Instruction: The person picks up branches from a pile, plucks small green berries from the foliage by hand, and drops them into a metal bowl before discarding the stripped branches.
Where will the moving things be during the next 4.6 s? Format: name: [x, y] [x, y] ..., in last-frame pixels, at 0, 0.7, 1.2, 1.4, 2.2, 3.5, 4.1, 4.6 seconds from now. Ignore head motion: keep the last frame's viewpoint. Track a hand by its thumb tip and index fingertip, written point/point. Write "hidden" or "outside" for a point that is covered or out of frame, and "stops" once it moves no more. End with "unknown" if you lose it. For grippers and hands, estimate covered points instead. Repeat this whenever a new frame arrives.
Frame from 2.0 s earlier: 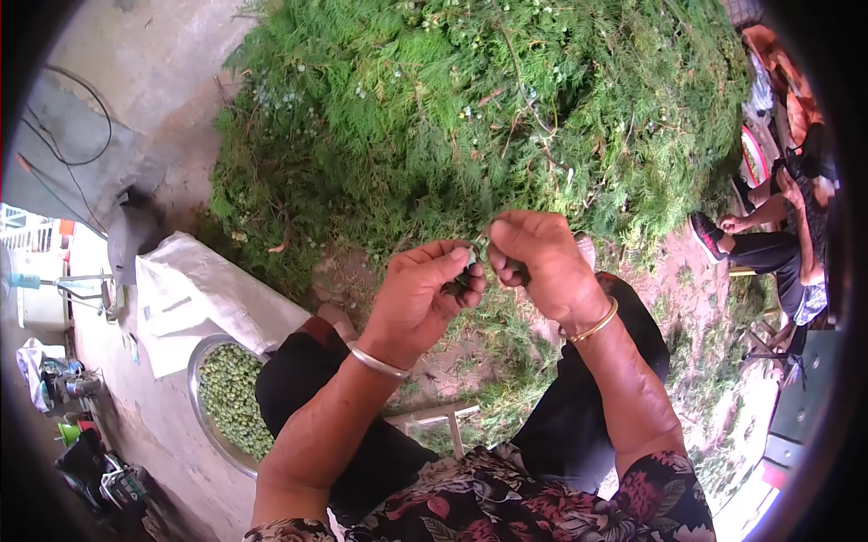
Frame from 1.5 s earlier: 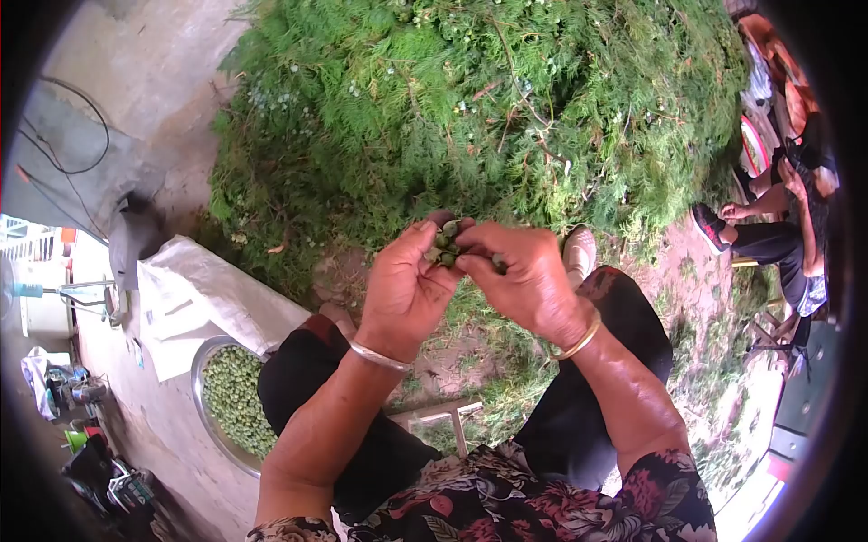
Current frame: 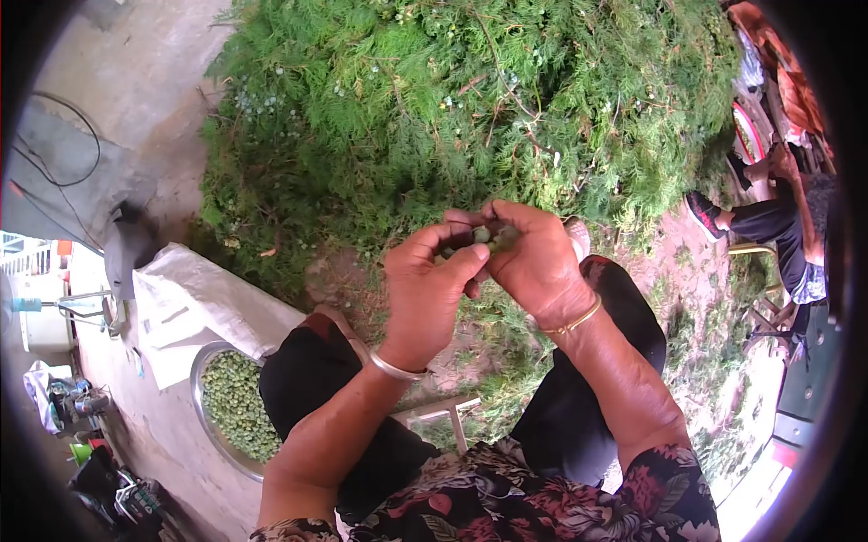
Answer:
handful of green berries: [477, 240] [464, 242] [447, 234] [449, 242] [464, 271] hidden hidden hidden
left hand: [483, 249]/[478, 232] [480, 240]/[463, 222] [430, 228]/[450, 213] [433, 241]/[454, 223] [474, 248]/[477, 249] [225, 358]/[218, 337] [409, 235]/[391, 205] [443, 236]/[444, 230]
right hand: [504, 206]/[485, 213] [492, 207]/[455, 198] [508, 212]/[488, 195] [484, 222]/[474, 216] [493, 230]/[496, 241] [507, 267]/[522, 253] [493, 298]/[494, 268] [461, 308]/[459, 272]

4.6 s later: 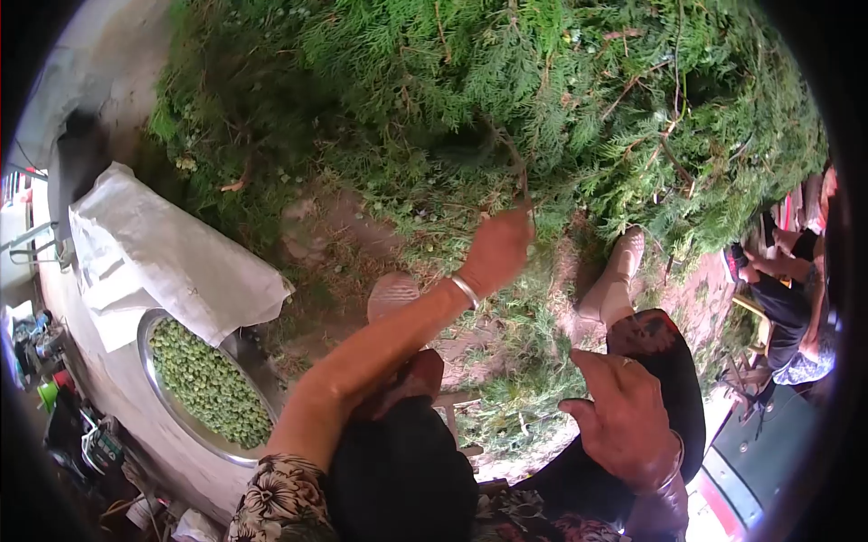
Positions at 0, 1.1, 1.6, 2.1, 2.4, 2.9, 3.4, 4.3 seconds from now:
handful of green berries with leafy bits: hidden [341, 236] [340, 228] [308, 266] [339, 231] [337, 232] [335, 232] [330, 265]
left hand: [515, 226]/[516, 217] [388, 241]/[377, 238] [341, 240]/[340, 235] [305, 252]/[308, 249] [345, 235]/[330, 229] [332, 225]/[321, 214] [345, 238]/[336, 225] [329, 258]/[325, 255]
right hand: [571, 407]/[584, 354] [550, 422]/[553, 373] [547, 426]/[548, 378] [538, 430]/[538, 381] [534, 426]/[534, 378] stops

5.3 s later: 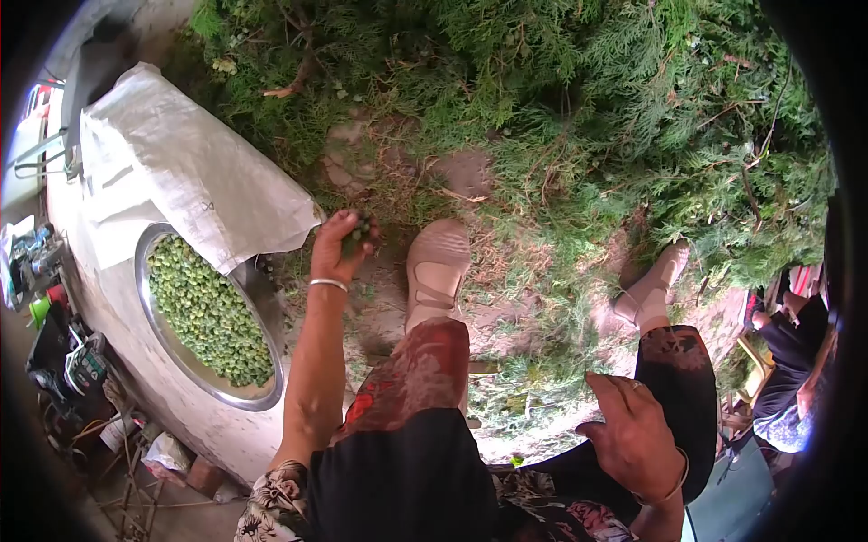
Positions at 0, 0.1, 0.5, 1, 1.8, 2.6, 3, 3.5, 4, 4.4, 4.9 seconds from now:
handful of green berries with leafy bits: [358, 232] [370, 219] [407, 232] [609, 308] [767, 451] [783, 440] [779, 432] [760, 482] [790, 429] [770, 433] hidden
left hand: [356, 218]/[360, 206] [375, 198]/[377, 191] [413, 155]/[404, 147] [670, 243]/[654, 252] unknown
right hand: [584, 431]/[596, 379] [586, 429]/[597, 378] [585, 428]/[596, 378] [648, 455]/[695, 365] unknown

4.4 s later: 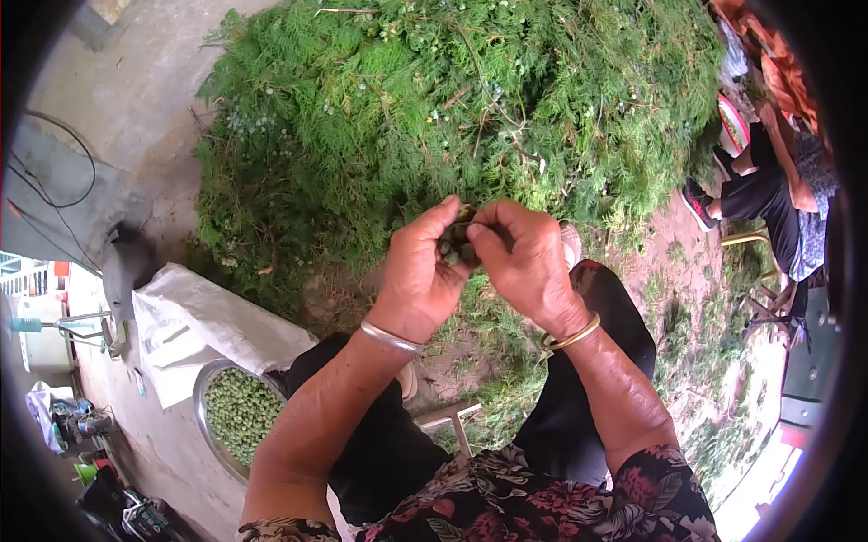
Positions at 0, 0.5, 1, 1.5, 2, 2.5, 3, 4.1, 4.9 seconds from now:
handful of green berries with leafy bits: [457, 240] [366, 199] hidden hidden hidden hidden hidden hidden hidden
left hand: [448, 200]/[456, 205] [342, 171]/[369, 163] [238, 425]/[224, 409] [284, 300]/[279, 277] [507, 337]/[499, 300] [407, 312]/[384, 301] [480, 234]/[468, 222] [311, 286]/[300, 274] [260, 196]/[258, 206]
right hand: [479, 233]/[478, 231] [497, 261]/[485, 260] [473, 290]/[475, 271] [512, 247]/[520, 237] [542, 250]/[543, 230] [539, 265]/[549, 239] [519, 275]/[530, 257] [588, 371]/[610, 333] [597, 301]/[611, 291]

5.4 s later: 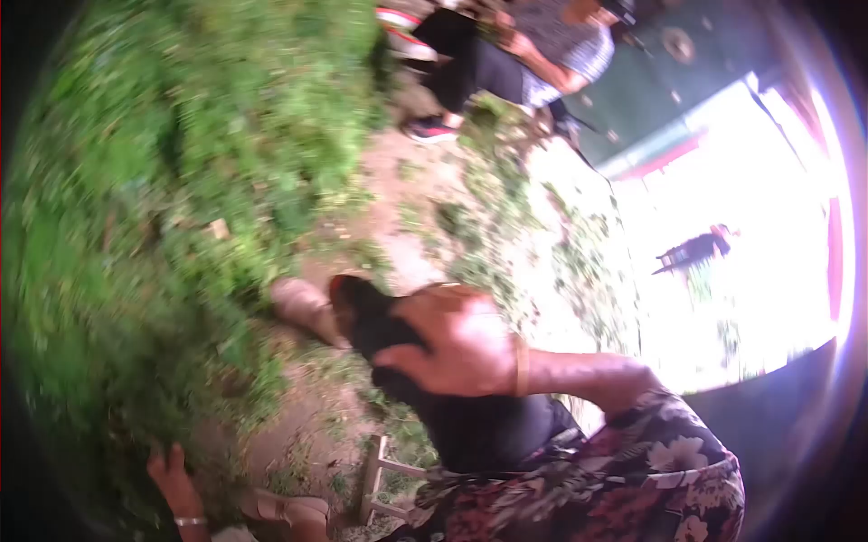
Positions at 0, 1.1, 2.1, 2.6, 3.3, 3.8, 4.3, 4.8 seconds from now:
cypress branch with thick brown stem: hidden [116, 493] [113, 506] [184, 472] [185, 390] [186, 388] [186, 385] [187, 380]
left hand: [172, 448]/[162, 439] [141, 502]/[136, 513] [153, 520]/[154, 520] [229, 496]/[236, 506] [228, 447]/[228, 443] [222, 385]/[225, 380] unknown
right hand: [392, 358]/[407, 319] [360, 337]/[377, 313] [403, 339]/[409, 308] [431, 329]/[441, 303] [448, 317]/[456, 293] [439, 326]/[449, 303] [428, 351]/[427, 325] [328, 343]/[346, 317]

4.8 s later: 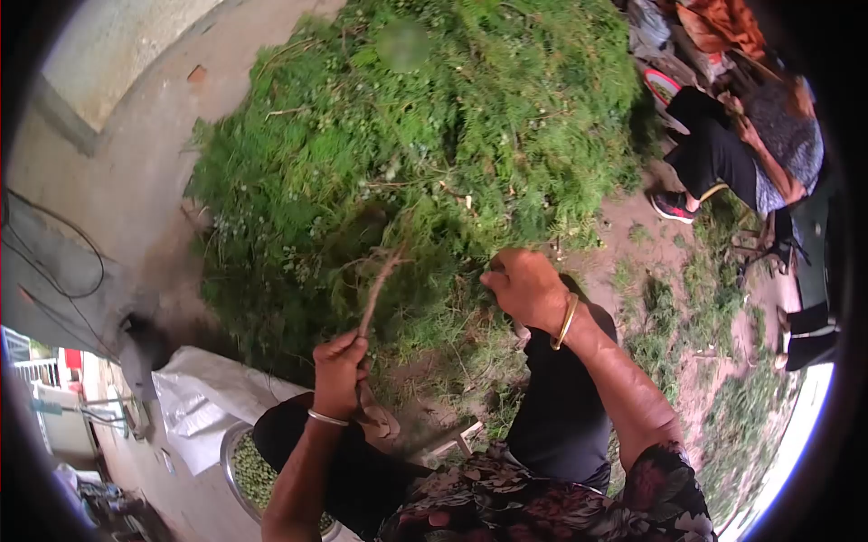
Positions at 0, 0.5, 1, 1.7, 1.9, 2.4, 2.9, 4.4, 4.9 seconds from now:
cypress branch with thick brown stem: [396, 251] [411, 258] [388, 264] [386, 283] [387, 279] [385, 285] [393, 292] [424, 270] [405, 276]
few pale blue-green berries: hidden hidden [314, 275] [361, 269] [355, 270] [353, 287] hidden [270, 293] hidden
left hand: [363, 341]/[368, 336] [384, 379]/[388, 354] [349, 296]/[343, 283] [367, 285]/[361, 277] [365, 285]/[359, 277] [355, 298]/[345, 276] [349, 290]/[347, 291] [257, 271]/[272, 280] [376, 294]/[368, 294]
right hand: [482, 278]/[504, 277] [408, 253]/[406, 251] [393, 278]/[381, 284] [378, 308]/[372, 266] [383, 291]/[373, 271] [385, 295]/[376, 277] [390, 310]/[378, 292] [404, 282]/[410, 270] [388, 295]/[376, 280]

